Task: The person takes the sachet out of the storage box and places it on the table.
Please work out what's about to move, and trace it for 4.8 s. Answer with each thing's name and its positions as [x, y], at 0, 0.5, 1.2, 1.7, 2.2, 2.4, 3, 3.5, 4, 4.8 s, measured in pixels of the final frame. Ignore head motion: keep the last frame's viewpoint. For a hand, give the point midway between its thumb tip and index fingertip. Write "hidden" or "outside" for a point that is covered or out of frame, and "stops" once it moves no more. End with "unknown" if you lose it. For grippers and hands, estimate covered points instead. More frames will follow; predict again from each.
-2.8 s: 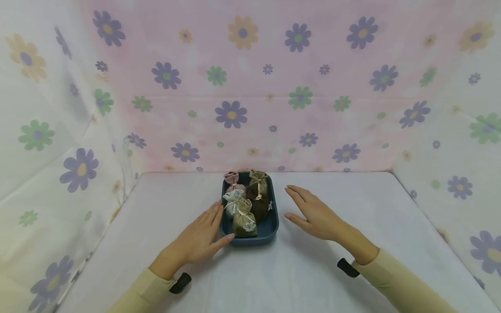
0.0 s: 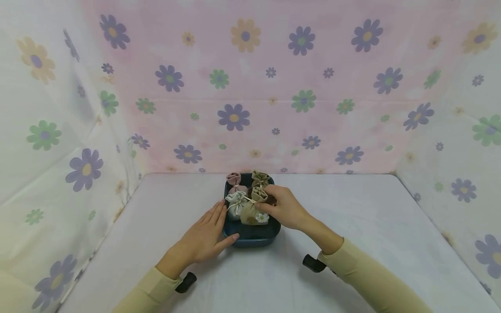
tan burlap sachet with white flower: [255, 210] [266, 204] [285, 195] [299, 185] [305, 177] [305, 175] [310, 180] stops
right hand: [254, 207] [263, 198] [281, 188] [297, 177] [303, 170] [304, 169] [309, 174] [312, 175] [318, 178] [307, 187]

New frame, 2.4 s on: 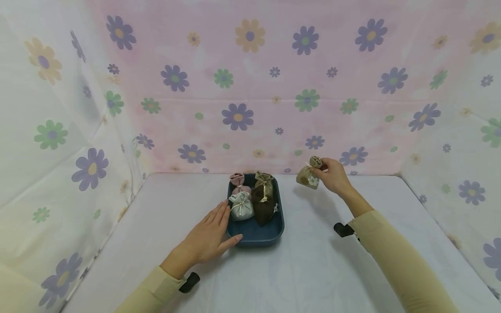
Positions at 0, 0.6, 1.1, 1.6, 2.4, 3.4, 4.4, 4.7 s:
right hand: [308, 168] [313, 174] [316, 175] [322, 178] [310, 187] [289, 197] [264, 198] [260, 199]

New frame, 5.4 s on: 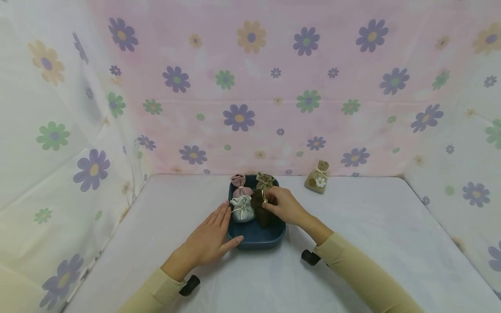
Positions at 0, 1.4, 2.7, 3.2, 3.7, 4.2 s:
dark brown sachet: [264, 208] [277, 194] [294, 183] [291, 181] [291, 184] [286, 179]
right hand: [258, 204] [275, 190] [294, 177] [290, 177] [291, 180] [297, 180]

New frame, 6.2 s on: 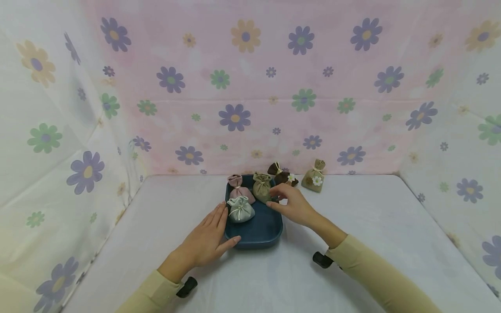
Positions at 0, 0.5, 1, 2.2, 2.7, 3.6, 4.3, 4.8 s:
pale blue satin sachet: [240, 210] [240, 210] [240, 209] [243, 206] [259, 196] [302, 193] [320, 195] [321, 193]
right hand: [262, 198] [248, 203] [239, 205] [241, 204] [257, 193] [300, 192] [318, 191] [325, 190]

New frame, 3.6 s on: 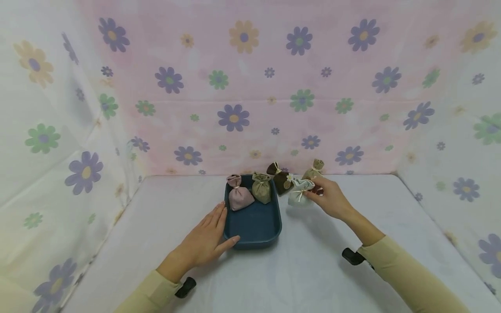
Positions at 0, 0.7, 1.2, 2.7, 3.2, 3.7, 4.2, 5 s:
pale blue satin sachet: [301, 193] [319, 195] stops
right hand: [299, 192] [317, 191] [323, 190] [281, 188] [268, 183] [259, 179] [257, 180] [259, 174]

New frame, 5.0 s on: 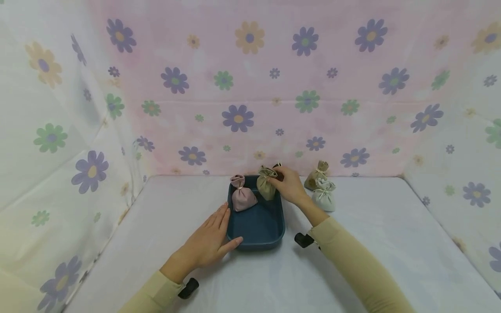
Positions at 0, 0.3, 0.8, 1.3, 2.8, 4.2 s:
olive green satin sachet: [267, 184] [274, 181] [289, 183] [294, 194] stops
right hand: [263, 175] [270, 171] [286, 174] [291, 186] [298, 185] [247, 191]

